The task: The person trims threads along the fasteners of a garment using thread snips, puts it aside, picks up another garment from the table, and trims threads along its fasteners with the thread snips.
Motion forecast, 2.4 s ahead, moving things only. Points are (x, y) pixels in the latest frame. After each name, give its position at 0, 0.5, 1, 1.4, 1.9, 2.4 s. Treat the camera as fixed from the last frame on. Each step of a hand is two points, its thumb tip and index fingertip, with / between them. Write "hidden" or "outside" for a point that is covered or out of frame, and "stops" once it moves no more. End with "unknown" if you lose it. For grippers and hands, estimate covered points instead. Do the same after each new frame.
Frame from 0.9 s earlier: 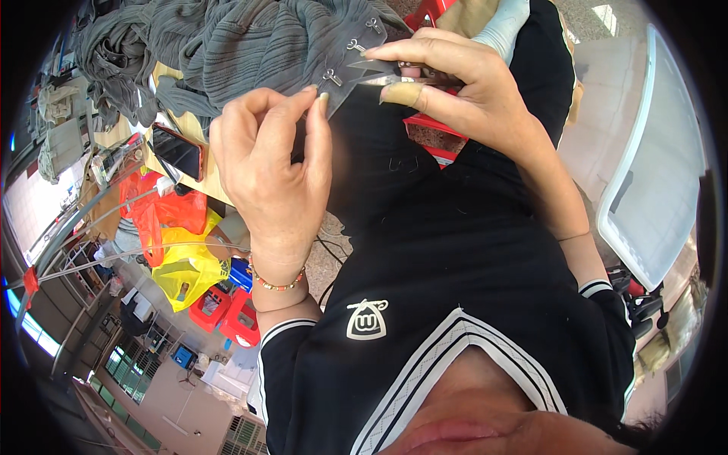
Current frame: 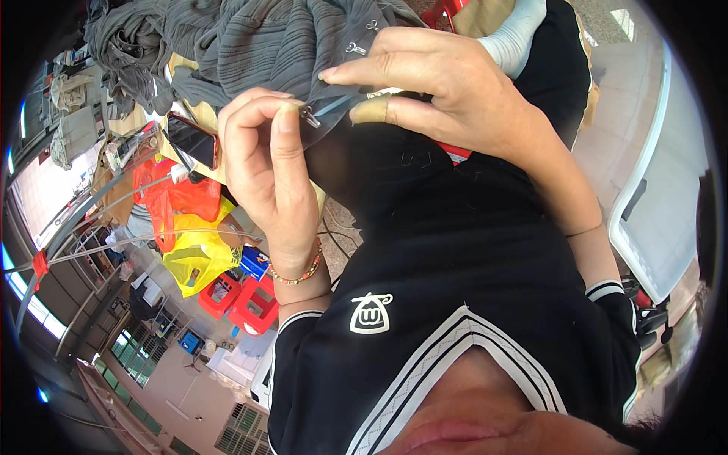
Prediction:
grey ribbed garment with metal hooks: (290, 55) (290, 59) (294, 80) (267, 83) (255, 60) (257, 67)
metal thread snips: (362, 96) (329, 108) (387, 81) (365, 83) (389, 76) (367, 83)
left hand: (282, 110)/(283, 103) (291, 111)/(291, 108) (301, 155)/(281, 153) (270, 162)/(250, 145) (316, 115)/(301, 110) (287, 118)/(285, 121)
right hand: (373, 108)/(345, 79) (369, 111)/(341, 93) (396, 103)/(366, 71) (376, 101)/(341, 72) (387, 98)/(359, 63) (373, 97)/(343, 64)

